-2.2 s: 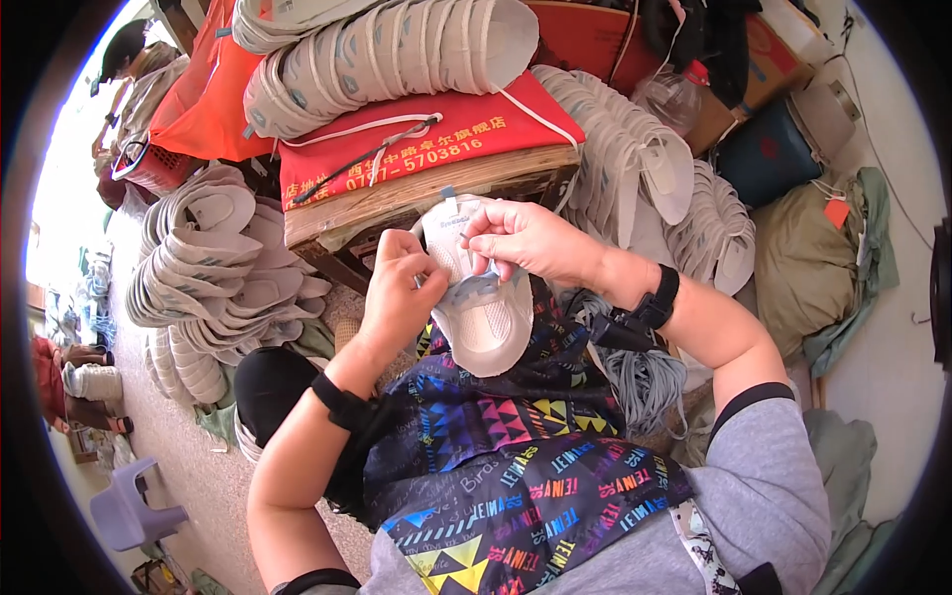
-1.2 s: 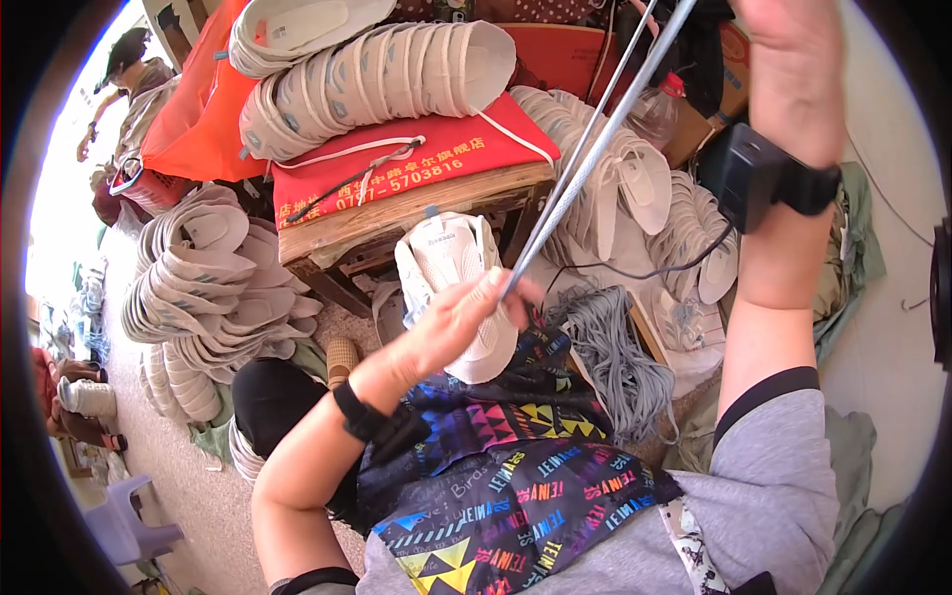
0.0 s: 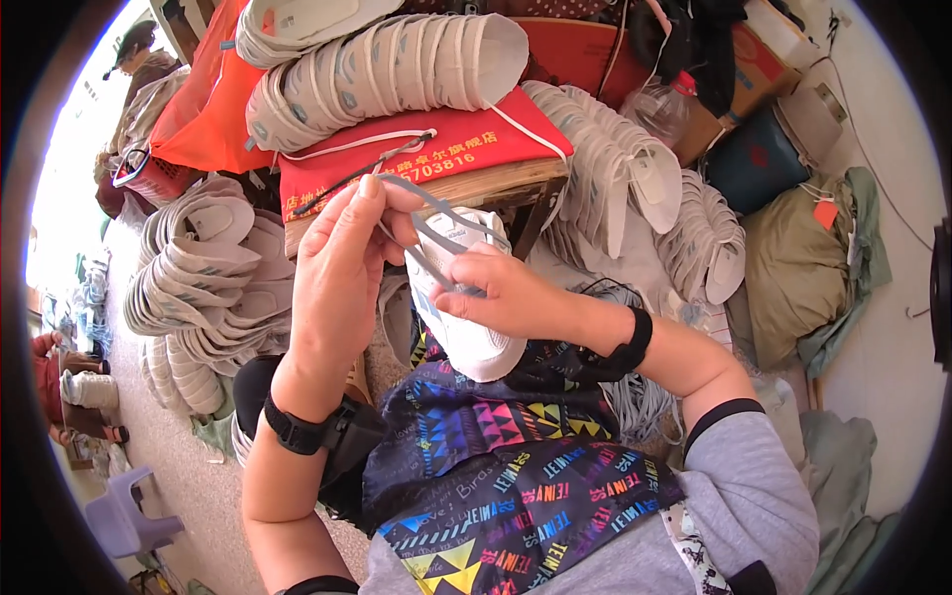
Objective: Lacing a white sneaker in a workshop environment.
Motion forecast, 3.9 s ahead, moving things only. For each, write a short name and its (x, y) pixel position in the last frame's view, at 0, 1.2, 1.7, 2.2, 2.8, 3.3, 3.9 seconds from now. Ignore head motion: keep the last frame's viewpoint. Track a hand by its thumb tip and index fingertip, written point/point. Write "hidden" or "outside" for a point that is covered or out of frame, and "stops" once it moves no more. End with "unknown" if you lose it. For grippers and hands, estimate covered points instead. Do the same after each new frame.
blue-grey shoelace: (440, 256) (472, 279) (466, 288) (466, 291) (468, 289) (467, 292) (460, 293)
left hand: (356, 183)/(403, 201) (184, 284)/(190, 274) (407, 276)/(420, 294) (428, 297)/(436, 324) (424, 292)/(412, 282) (421, 301)/(420, 277) (424, 259)/(426, 266)
right hand: (453, 297)/(447, 282) (717, 172)/(711, 166) (501, 266)/(505, 266) (501, 269)/(502, 259) (501, 261)/(481, 246) (491, 271)/(495, 265) (481, 253)/(477, 239)

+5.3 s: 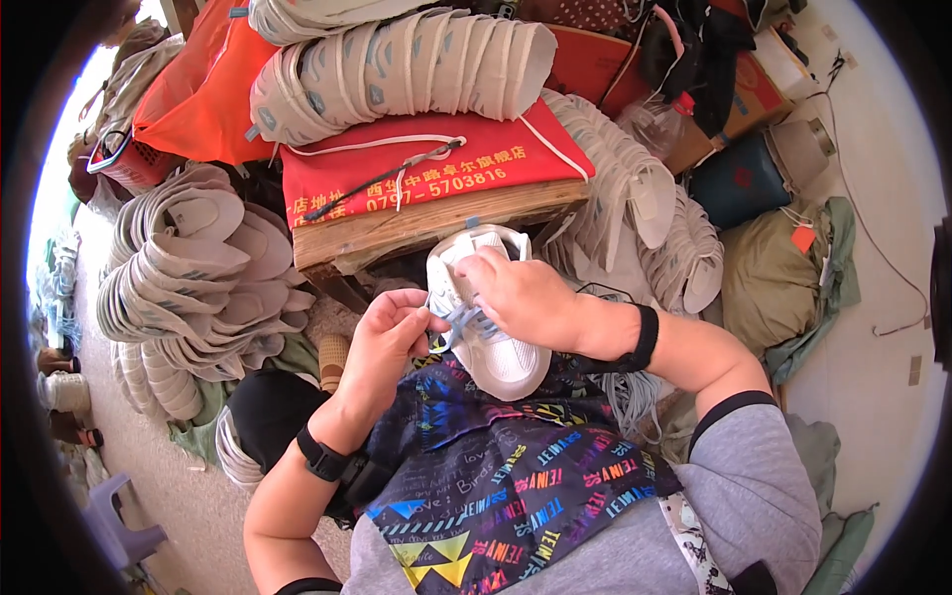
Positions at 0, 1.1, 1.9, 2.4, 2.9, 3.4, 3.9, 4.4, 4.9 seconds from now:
blue-grey shoelace: (467, 320) (497, 309) (493, 314) (498, 298) (501, 296) (494, 309) (489, 306) (484, 302) (491, 307)
left hand: (425, 306)/(430, 299) (466, 290)/(464, 287) (473, 297)/(469, 292) (451, 339)/(446, 334) (460, 308)/(453, 306) (471, 294)/(467, 278) (428, 290)/(433, 276) (129, 321)/(125, 323) (413, 301)/(415, 286)
right hand: (490, 295)/(473, 270) (512, 296)/(516, 289) (502, 293)/(508, 282) (657, 189)/(664, 189) (740, 165)/(744, 166) (514, 305)/(517, 292) (519, 302)/(518, 293) (547, 296)/(539, 285) (511, 288)/(514, 272)

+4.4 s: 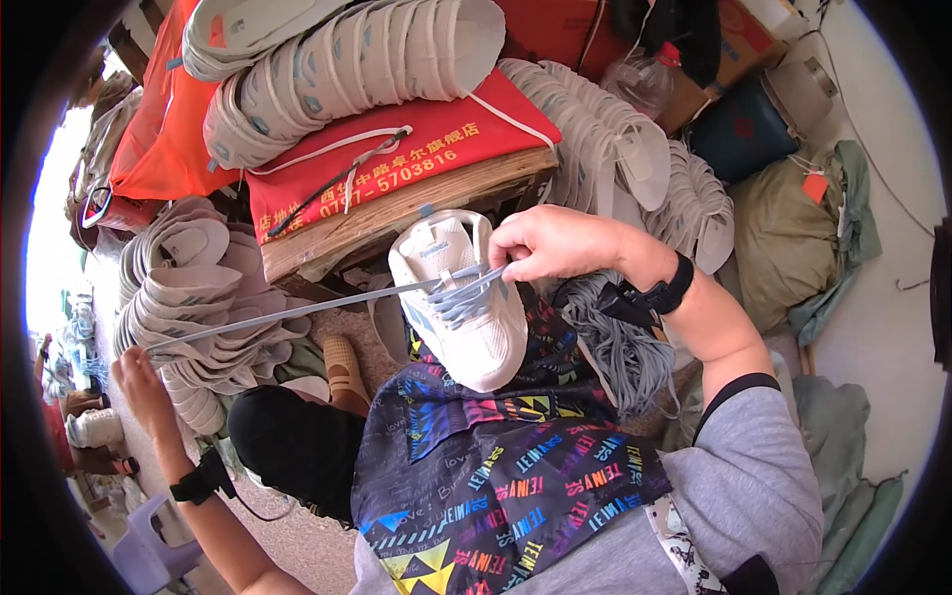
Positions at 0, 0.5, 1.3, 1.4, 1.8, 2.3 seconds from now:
blue-grey shoelace: (454, 292) (452, 298) (465, 311) (469, 303) (471, 292) (460, 292)
left hand: (138, 353)/(136, 355) (371, 301)/(369, 287) (438, 293)/(434, 289) (440, 292)/(433, 288) (441, 296)/(436, 288) (417, 285)/(404, 284)
right hand: (513, 280)/(505, 268) (473, 275)/(475, 259) (470, 299)/(488, 293) (474, 286)/(496, 286) (476, 250)/(491, 262) (475, 247)/(481, 255)

